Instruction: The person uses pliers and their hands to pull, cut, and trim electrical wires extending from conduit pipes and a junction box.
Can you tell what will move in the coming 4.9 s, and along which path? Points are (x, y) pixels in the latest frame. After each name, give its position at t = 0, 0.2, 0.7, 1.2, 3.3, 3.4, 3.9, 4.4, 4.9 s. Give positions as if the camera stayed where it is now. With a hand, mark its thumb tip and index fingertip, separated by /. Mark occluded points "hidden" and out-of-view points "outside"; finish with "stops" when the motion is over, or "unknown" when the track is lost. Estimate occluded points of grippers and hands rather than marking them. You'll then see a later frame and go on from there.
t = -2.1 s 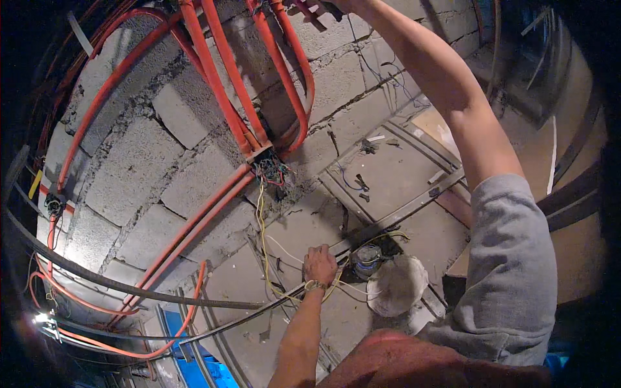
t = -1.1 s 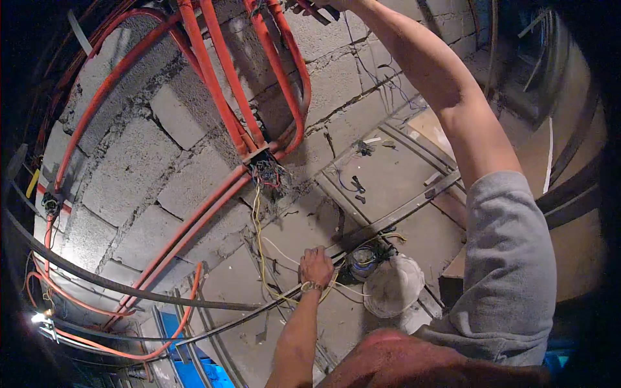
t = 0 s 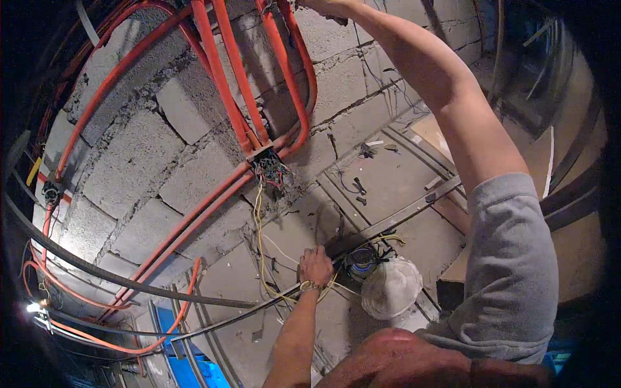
red-handled pliers: (315, 7) (306, 5) (326, 7) (323, 7) (327, 187) (319, 185) (314, 184) (326, 195) (339, 211)
right hand: outside (302, 1)/outside (310, 1)/outside outside (321, 189)/(324, 189) (309, 194)/(313, 191) (303, 191)/(306, 187) (326, 206)/(327, 194) (354, 222)/(343, 209)

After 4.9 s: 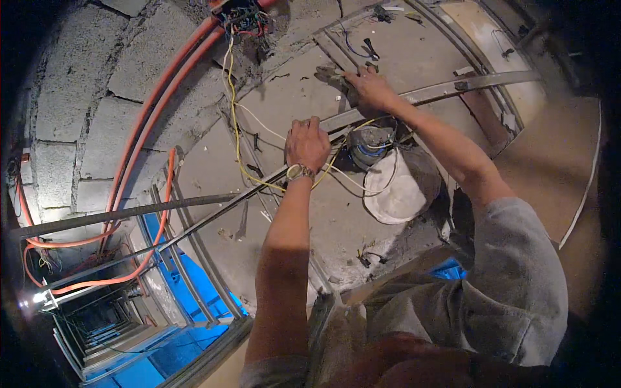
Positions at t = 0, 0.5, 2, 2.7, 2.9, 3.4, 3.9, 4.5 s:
red-handled pliers: (342, 78) (340, 75) (343, 73) (340, 75) (336, 75) (320, 24) (299, 19) (324, 27)
bundle of multicolored electrical wires: (244, 20) (244, 20) (256, 17) (258, 9) (251, 15) stops
left hand: (320, 132)/(316, 125) (320, 121)/(309, 112) (251, 21)/(244, 12) (268, 22)/(255, 13) (261, 30)/(250, 16) (246, 40)/(246, 26) (243, 37)/(247, 23) (240, 41)/(244, 27)
right hand: (361, 92)/(347, 75) (359, 92)/(347, 71) (366, 91)/(350, 73) (360, 89)/(351, 76) (357, 91)/(349, 75) (322, 41)/(313, 25) (296, 31)/(296, 13) (321, 41)/(322, 39)

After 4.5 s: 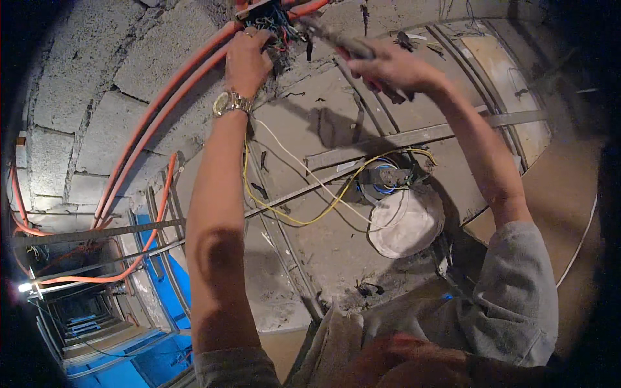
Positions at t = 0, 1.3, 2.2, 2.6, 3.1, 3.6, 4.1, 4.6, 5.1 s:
red-handled pliers: (357, 52) (346, 50) (329, 34) (335, 29) (331, 30) (326, 31) (332, 61) (332, 88) (323, 90)
bundle of multicolored electrical wires: (277, 27) (281, 26) (277, 29) (279, 25) (273, 28) (274, 27) (277, 34) (292, 31) (286, 30)
left hand: (263, 50)/(270, 37) (274, 46)/(280, 34) (267, 54)/(275, 37) (272, 54)/(280, 36) (267, 56)/(276, 39) (273, 56)/(278, 38) (270, 56)/(276, 39) (284, 23)/(279, 26) (287, 32)/(279, 35)
right hand: (352, 67)/(352, 65) (343, 72)/(343, 61) (329, 46)/(332, 37) (328, 41)/(324, 38) (328, 41)/(324, 23) (321, 44)/(323, 29) (341, 79)/(333, 62) (356, 114)/(342, 85) (342, 117)/(334, 86)

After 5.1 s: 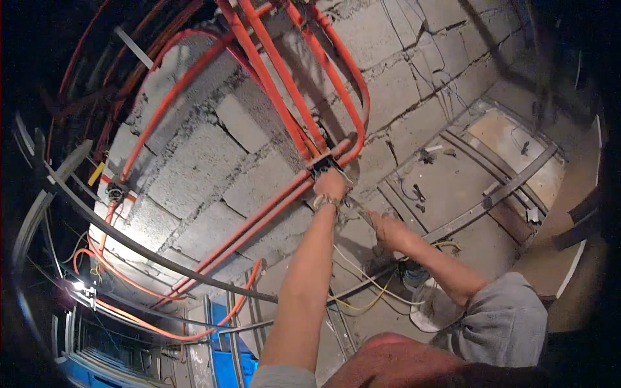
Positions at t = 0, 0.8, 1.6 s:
left hand: (338, 176)/(334, 178) (329, 181)/(322, 180) (325, 186)/(318, 180)

